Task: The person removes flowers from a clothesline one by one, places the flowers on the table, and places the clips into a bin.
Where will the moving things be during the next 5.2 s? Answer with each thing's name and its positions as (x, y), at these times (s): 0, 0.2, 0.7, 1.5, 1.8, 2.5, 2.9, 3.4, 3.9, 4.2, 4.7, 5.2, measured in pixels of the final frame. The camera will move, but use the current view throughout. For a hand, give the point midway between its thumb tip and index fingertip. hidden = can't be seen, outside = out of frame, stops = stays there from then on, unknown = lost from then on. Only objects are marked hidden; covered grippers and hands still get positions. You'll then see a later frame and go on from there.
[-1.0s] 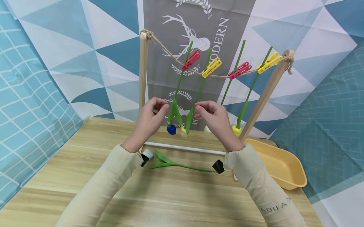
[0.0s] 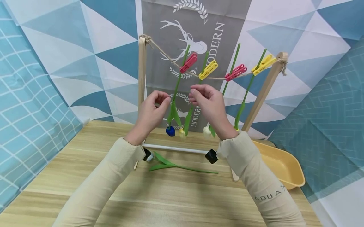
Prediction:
left hand: (166, 98) (166, 97) (167, 93) (170, 88) (172, 86) (177, 85) stops
right hand: (188, 88) (189, 86) (189, 79) (190, 65) (190, 60) (190, 54) (190, 54) (188, 53) (187, 55) stops

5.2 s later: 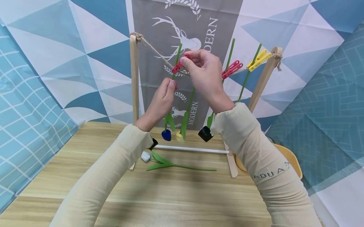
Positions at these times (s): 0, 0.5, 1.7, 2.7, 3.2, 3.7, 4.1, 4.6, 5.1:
blue artificial tulip: (170, 99) (170, 100) (168, 108) (156, 140) (156, 149) (161, 156) (163, 160) (166, 164) (169, 166)
red clothespin: (180, 64) (185, 59) (215, 82) (232, 110) (242, 119) (254, 128) (258, 137) (253, 145) (249, 150)
left hand: (173, 84) (173, 86) (172, 109) (179, 138) (181, 149) (181, 156) (183, 161) (186, 167) (189, 172)
right hand: (179, 55) (185, 50) (219, 74) (235, 104) (245, 114) (258, 123) (263, 133) (257, 143) (252, 147)

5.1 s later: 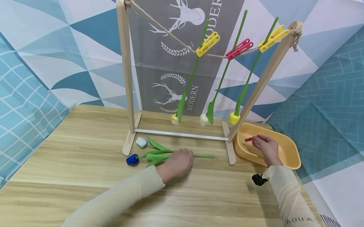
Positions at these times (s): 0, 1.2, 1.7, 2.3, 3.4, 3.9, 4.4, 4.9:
red clothespin: (251, 139) (248, 147) (248, 148) (246, 148) (248, 151) stops
left hand: (187, 161) (184, 163) (184, 163) (181, 162) (171, 148) (165, 131) (164, 117) (166, 101)
right hand: (254, 136) (249, 146) (250, 152) (249, 150) (239, 135) (227, 130) (215, 117) (210, 96)

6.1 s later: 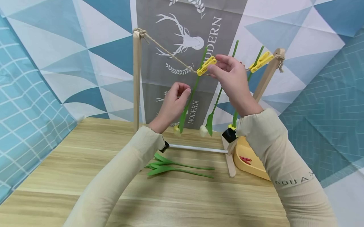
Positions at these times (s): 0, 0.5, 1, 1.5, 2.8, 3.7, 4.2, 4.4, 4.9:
pale yellow artificial tulip: (191, 98) (191, 98) (192, 99) (191, 99) (187, 99) (177, 111) (173, 122) (172, 128) (171, 139)
yellow clothespin: (206, 66) (205, 67) (206, 67) (206, 67) (212, 63) (226, 83) (234, 99) (236, 104) (244, 116)
left hand: (187, 89) (191, 83) (195, 83) (197, 83) (192, 90) (185, 109) (185, 121) (186, 127) (188, 141)
right hand: (209, 60) (206, 57) (208, 58) (207, 59) (216, 57) (229, 78) (237, 93) (239, 100) (247, 111)

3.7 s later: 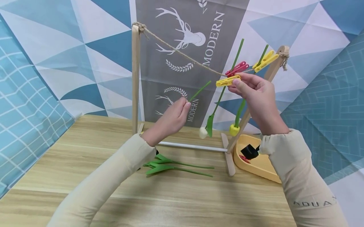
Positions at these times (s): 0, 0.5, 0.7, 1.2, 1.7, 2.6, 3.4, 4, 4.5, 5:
pale yellow artificial tulip: (177, 110) (174, 120) (172, 127) (172, 137) (170, 143) (170, 153) (171, 162) (174, 164) stops
yellow clothespin: (227, 81) (236, 97) (238, 103) (246, 114) (251, 123) (255, 141) (250, 148) (246, 148) (243, 151) (243, 152)
left hand: (185, 108) (186, 120) (187, 126) (189, 140) (187, 148) (186, 161) (186, 170) (187, 176) (187, 178) (186, 178)
right hand: (232, 76) (239, 92) (241, 98) (249, 110) (255, 120) (258, 139) (253, 146) (250, 146) (248, 147) (247, 148)

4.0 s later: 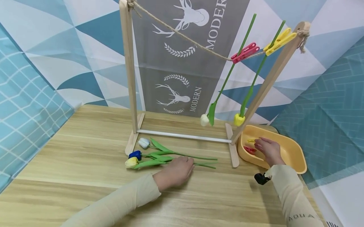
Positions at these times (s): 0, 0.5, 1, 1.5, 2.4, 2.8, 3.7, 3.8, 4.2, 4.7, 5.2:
left hand: (189, 169) (188, 172) (188, 172) (186, 171) (184, 170) (184, 171) (184, 172) (184, 172) (183, 169) (183, 162) (178, 147)
right hand: (257, 139) (254, 139) (253, 141) (251, 141) (252, 146) (252, 147) (252, 147) (252, 147) (253, 145) (253, 138) (251, 133)

